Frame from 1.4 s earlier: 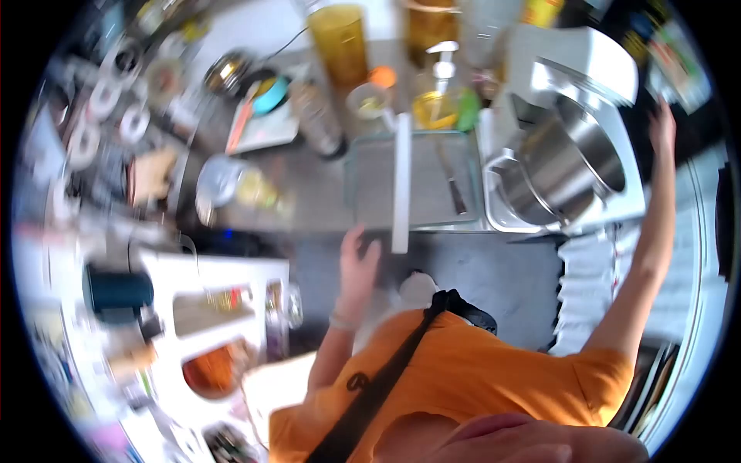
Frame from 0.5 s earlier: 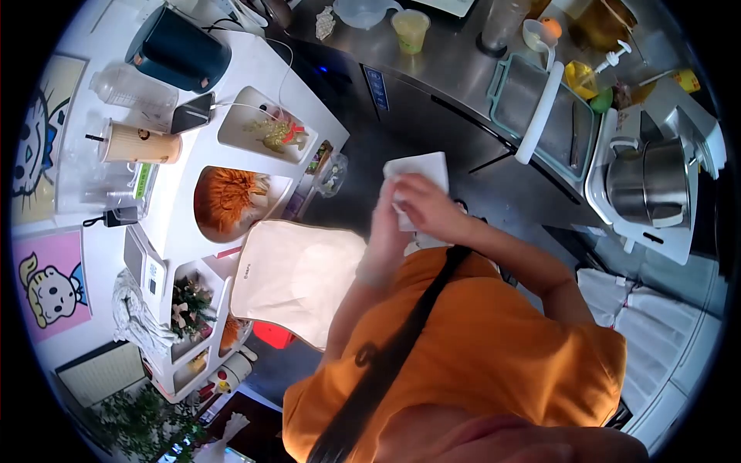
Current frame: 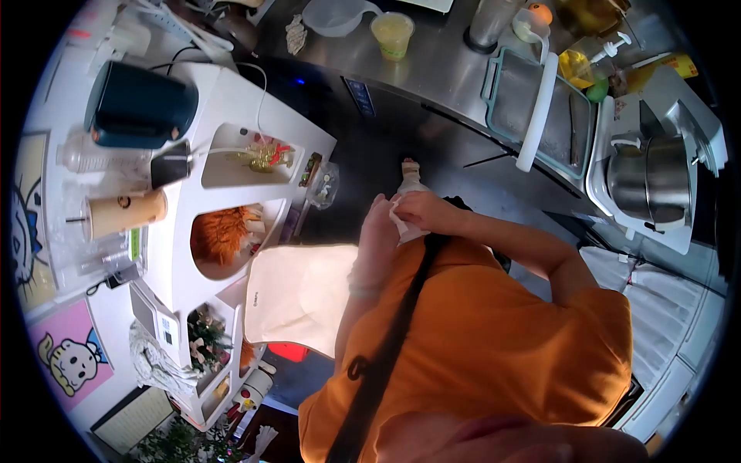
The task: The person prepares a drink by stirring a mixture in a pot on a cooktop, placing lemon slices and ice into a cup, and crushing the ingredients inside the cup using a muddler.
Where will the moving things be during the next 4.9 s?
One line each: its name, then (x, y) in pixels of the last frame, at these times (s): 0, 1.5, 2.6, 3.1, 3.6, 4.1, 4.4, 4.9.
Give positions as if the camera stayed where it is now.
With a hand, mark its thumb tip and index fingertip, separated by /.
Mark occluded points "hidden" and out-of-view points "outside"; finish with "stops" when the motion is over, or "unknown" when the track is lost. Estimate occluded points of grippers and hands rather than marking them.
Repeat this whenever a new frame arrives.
white paper tissue: (404, 221) (390, 79) (441, 59) (453, 79) stops
milk tea cup with straw: (125, 213) (125, 213) (125, 213) (125, 213) (125, 213) (125, 213) (125, 213) (112, 207)
left hand: (400, 220)/(397, 202) (312, 133)/(312, 125) (319, 120)/(320, 114) (262, 156)/(271, 148) (239, 249)/(241, 236) (234, 288)/(236, 274) (224, 278)/(224, 268) (131, 199)/(111, 234)
right hand: (404, 220)/(398, 215) (381, 107)/(383, 80) (429, 69)/(442, 51) (408, 99)/(397, 89) (116, 169)/(108, 171) (87, 176)/(98, 193) (93, 171)/(103, 190) (87, 180)/(102, 196)

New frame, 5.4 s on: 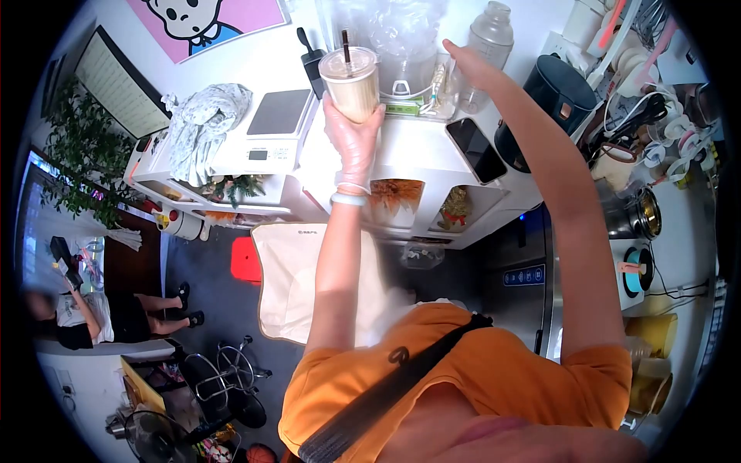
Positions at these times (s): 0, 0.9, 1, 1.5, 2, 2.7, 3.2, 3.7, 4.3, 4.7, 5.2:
milk tea cup with straw: (352, 84) (351, 99) stops
round white paper sheet: hidden (452, 61) (460, 55) (429, 146) (392, 229) (366, 234) (365, 232) (382, 228) (384, 235) stops
left hand: (384, 109)/(335, 93) (417, 152)/(371, 127) (420, 151)/(377, 124) (426, 160)/(421, 146) (383, 244)/(383, 234) (357, 244)/(360, 237) (359, 246)/(359, 238) (373, 243)/(372, 234) (375, 249)/(374, 239) stops
right hand: (440, 43)/(446, 55) (456, 42)/(464, 39) (462, 31)/(468, 25) (413, 148)/(408, 140) (406, 1)/outside (411, 15)/(415, 10) outside outside outside outside outside

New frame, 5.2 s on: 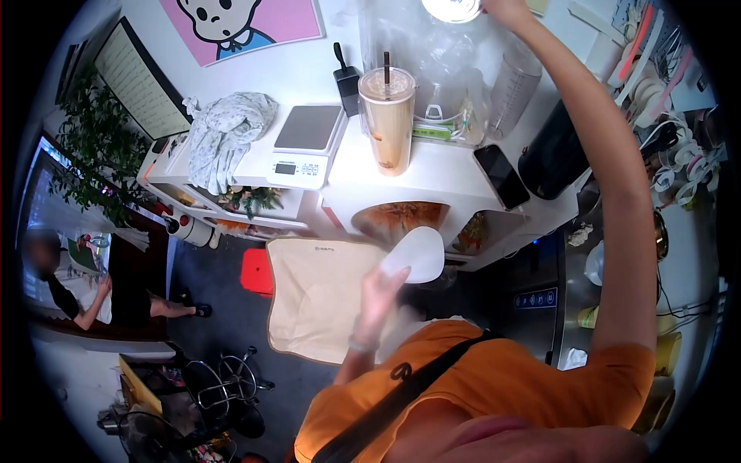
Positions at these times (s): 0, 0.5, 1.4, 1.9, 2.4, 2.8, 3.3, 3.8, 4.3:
round white paper sheet: (415, 256) (407, 263) (567, 293) (613, 324) (600, 295) (603, 302) (615, 317) stops
clear plastic cup lid: (452, 6) (441, 42) (613, 274) (620, 332) (600, 305) stops
left hand: (406, 270)/(404, 260) (398, 279)/(396, 268) (559, 289)/(562, 286) (614, 314)/(619, 306) (598, 303)/(596, 284) (586, 330)/(605, 285) (595, 334)/(606, 296) stops
right hand: outside (468, 34)/(470, 20) (625, 295)/(629, 290) (617, 355)/(623, 352) (601, 318)/(608, 315) (600, 321)/(603, 323) (603, 323)/(602, 317) (603, 320)/(600, 315) (599, 320)/(596, 316)

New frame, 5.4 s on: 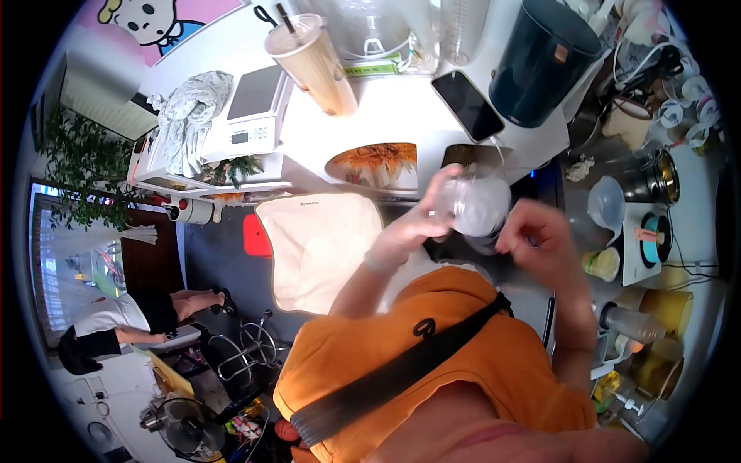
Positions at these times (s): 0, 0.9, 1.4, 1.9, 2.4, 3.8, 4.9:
round white paper sheet: (478, 204) (431, 208) (580, 244) (612, 313) (608, 311) (619, 267) (613, 268)
clear plastic cup lid: (463, 199) (409, 225) (560, 273) (603, 327) (604, 317) (619, 268) (613, 268)
left hand: (451, 229)/(457, 169) (421, 259)/(412, 193) (544, 302)/(567, 240) (594, 318)/(605, 308) (596, 311)/(601, 305) (616, 258)/(626, 252) (609, 250)/(619, 253)
right hand: (509, 242)/(514, 242) outside (571, 280)/(577, 274) (607, 327)/(607, 324) (611, 319)/(609, 317) (616, 275)/(616, 280) (617, 271)/(617, 277)

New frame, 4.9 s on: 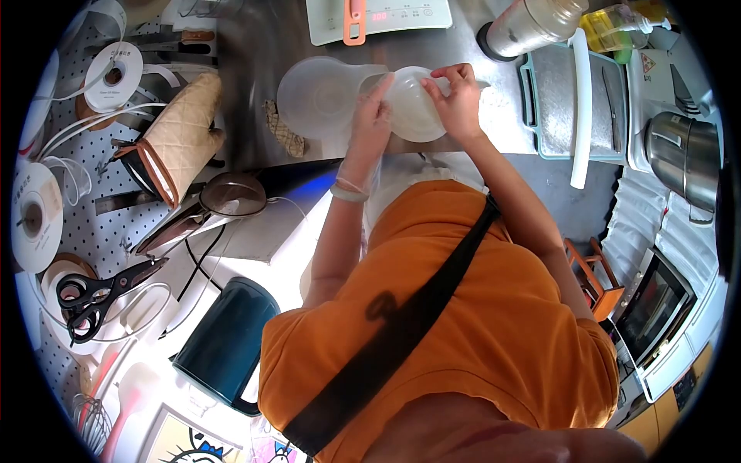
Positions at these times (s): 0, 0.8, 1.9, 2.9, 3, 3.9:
left hand: (387, 108)/(391, 79) (397, 95)/(396, 81) (386, 93)/(390, 85) (389, 93)/(396, 86) (396, 93)/(390, 78) (378, 27)/(333, 6)
right hand: (424, 83)/(434, 77) (410, 84)/(416, 79) (403, 88)/(416, 83) (407, 105)/(409, 73) (411, 83)/(415, 51) outside

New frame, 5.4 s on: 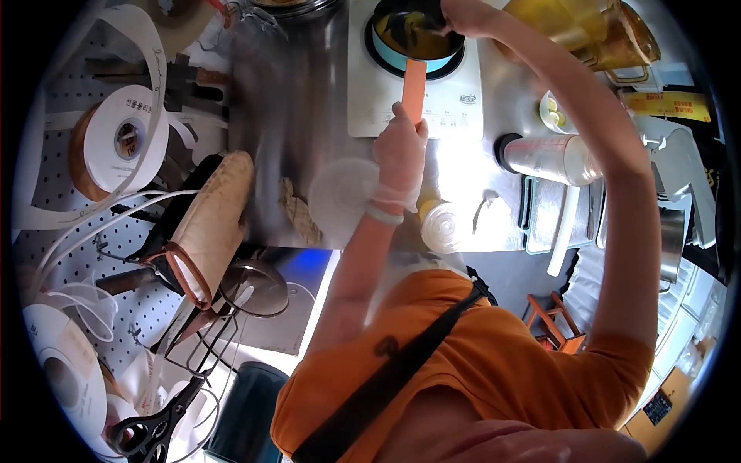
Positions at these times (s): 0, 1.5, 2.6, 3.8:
teal saucepan with orange handle: (417, 32) (418, 31) (417, 29) (571, 135)
small stirring spoon: (421, 24) (428, 11) (427, 33) hidden
left hand: (420, 123)/(397, 110) (421, 121)/(398, 109) (420, 121)/(399, 109) (445, 236)/(458, 203)
right hand: (449, 16)/(453, 22) (428, 12)/(444, 1) (437, 44)/(443, 44) (508, 255)/(528, 222)

